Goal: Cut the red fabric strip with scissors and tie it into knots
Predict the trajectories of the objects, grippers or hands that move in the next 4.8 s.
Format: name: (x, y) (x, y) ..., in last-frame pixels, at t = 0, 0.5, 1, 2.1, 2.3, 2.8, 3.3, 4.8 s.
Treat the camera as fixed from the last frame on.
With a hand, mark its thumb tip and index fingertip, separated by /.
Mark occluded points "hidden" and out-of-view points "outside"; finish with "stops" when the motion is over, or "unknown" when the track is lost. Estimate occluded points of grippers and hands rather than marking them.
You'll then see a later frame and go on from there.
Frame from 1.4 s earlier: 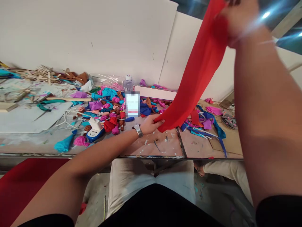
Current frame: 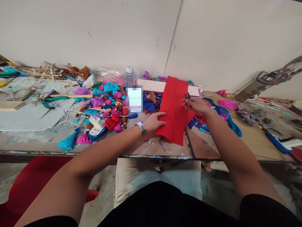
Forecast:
small pink-handled scissors: (188, 100) (187, 150) (176, 158) (177, 154) (177, 154) (177, 154) (177, 153) (178, 150)
left hand: (166, 124)/(167, 114) (168, 124)/(170, 116) (169, 125)/(170, 118) (169, 126)/(170, 119) stops
right hand: (184, 100)/(183, 102) (187, 146)/(179, 147) (178, 148)/(169, 153) (178, 144)/(172, 150) (177, 144)/(172, 150) (178, 145)/(173, 151) (178, 144)/(173, 150) (179, 143)/(171, 148)

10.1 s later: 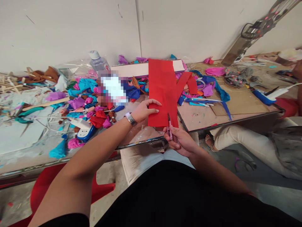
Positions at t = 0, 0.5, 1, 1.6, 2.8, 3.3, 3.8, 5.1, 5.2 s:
right hand: (169, 125)/(164, 131) (170, 125)/(164, 131) (168, 125)/(165, 132) (169, 124)/(164, 131) (169, 124)/(170, 134) (170, 123)/(169, 133) (169, 124)/(170, 133) (171, 121)/(171, 130) (170, 121)/(171, 129)

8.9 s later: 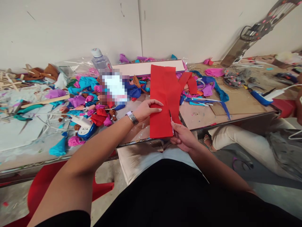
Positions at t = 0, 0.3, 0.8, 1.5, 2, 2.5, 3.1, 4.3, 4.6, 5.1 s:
right hand: (170, 121)/(171, 129) (170, 121)/(172, 130) (170, 121)/(171, 129) (171, 123)/(173, 132) (170, 125)/(170, 133) (172, 126)/(173, 136) (173, 127)/(173, 136) (171, 122)/(173, 132) stops

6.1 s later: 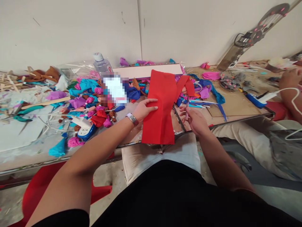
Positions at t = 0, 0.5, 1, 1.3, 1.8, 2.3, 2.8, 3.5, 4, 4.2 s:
small pink-handled scissors: (187, 110) (181, 105) (182, 104) (181, 110) (185, 109) (175, 127) (173, 123) stops
left hand: (159, 108)/(158, 101) (160, 108)/(159, 100) (159, 109)/(157, 99) (160, 111)/(155, 97) (160, 113)/(155, 98) (161, 113)/(158, 99) (163, 114)/(163, 103) stops
right hand: (185, 108)/(182, 112) (179, 97)/(177, 103) (180, 99)/(178, 103) (177, 106)/(176, 109) (182, 109)/(179, 111) (175, 124)/(170, 126) (173, 122)/(170, 126) (172, 123)/(172, 126) stops

